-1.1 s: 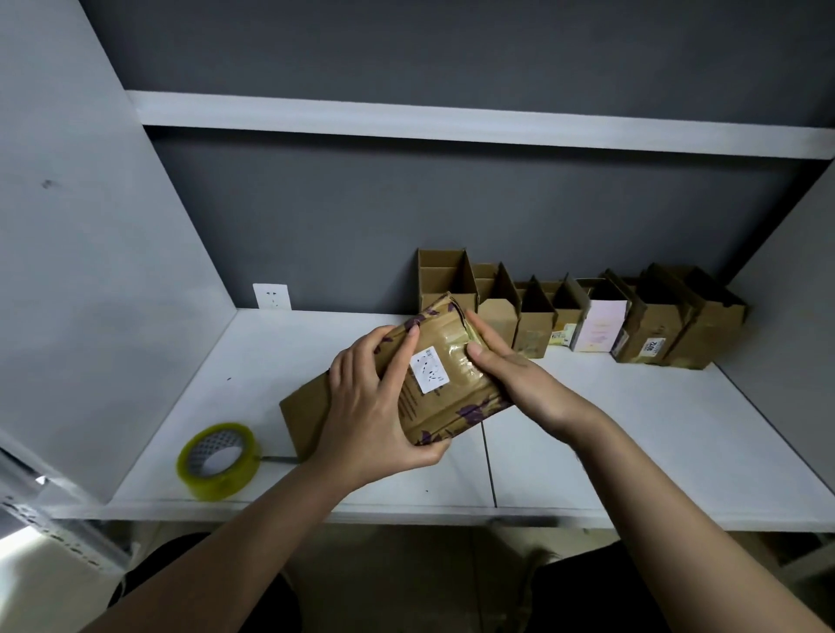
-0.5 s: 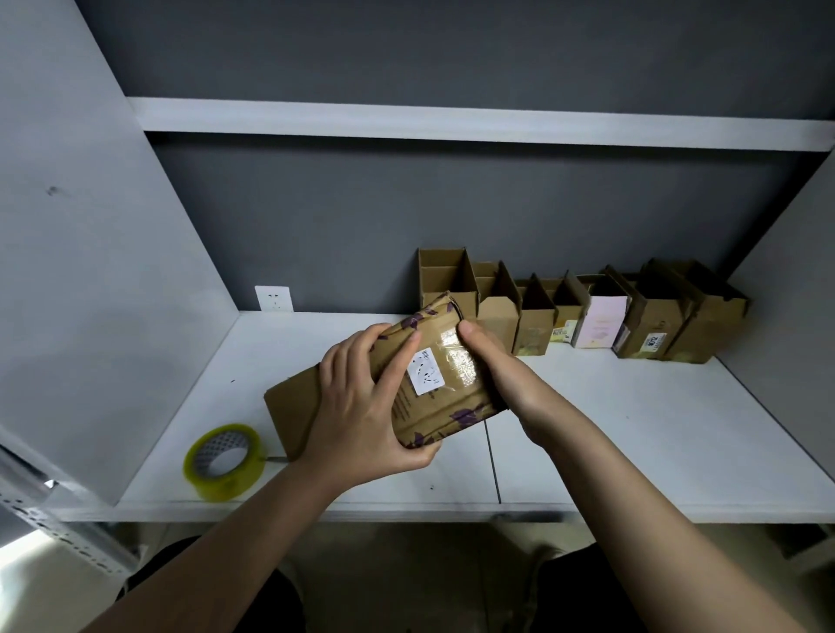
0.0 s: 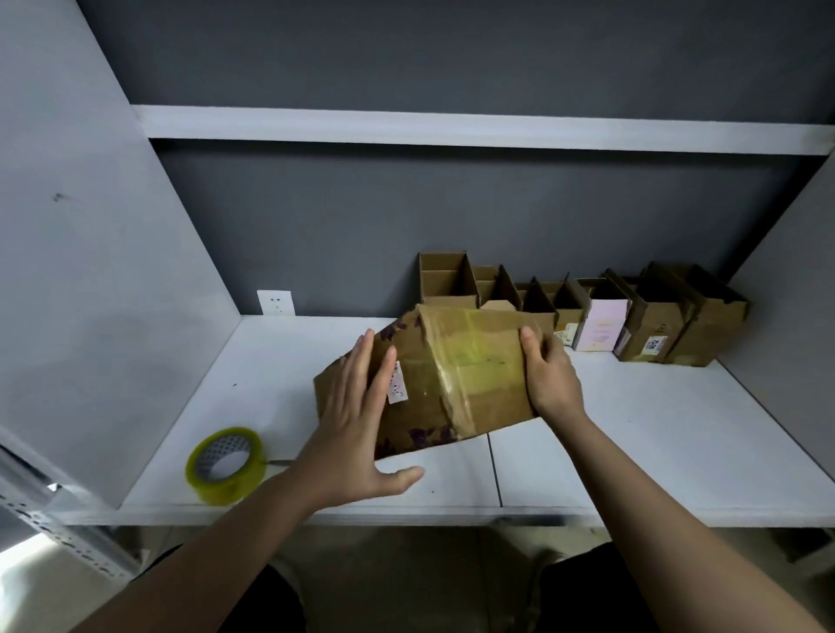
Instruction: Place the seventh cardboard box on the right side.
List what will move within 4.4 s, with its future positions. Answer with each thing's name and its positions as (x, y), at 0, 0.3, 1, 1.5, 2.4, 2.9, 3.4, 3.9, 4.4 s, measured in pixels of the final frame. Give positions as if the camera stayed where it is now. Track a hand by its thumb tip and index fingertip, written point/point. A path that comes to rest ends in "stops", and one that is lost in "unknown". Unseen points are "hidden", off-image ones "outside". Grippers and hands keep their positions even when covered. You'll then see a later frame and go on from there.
brown cardboard box with purple floral print: (437, 376) (445, 381) (418, 362) (459, 378) (445, 414) (446, 408) (419, 382) (365, 321) (390, 304)
left hand: (428, 463)/(397, 345) (394, 364)/(368, 347) (344, 384)/(352, 376) (399, 426)/(383, 385) (451, 389)/(381, 366) (419, 399)/(417, 365) (400, 392)/(384, 350) (359, 311)/(335, 260) (377, 315)/(374, 279)
right hand: (526, 325)/(528, 336) (512, 341)/(532, 330) (500, 360)/(485, 357) (524, 417)/(521, 394) (518, 378)/(514, 364) (470, 421)/(473, 401) (445, 393)/(445, 361) (384, 329)/(388, 296) (410, 322)/(413, 286)

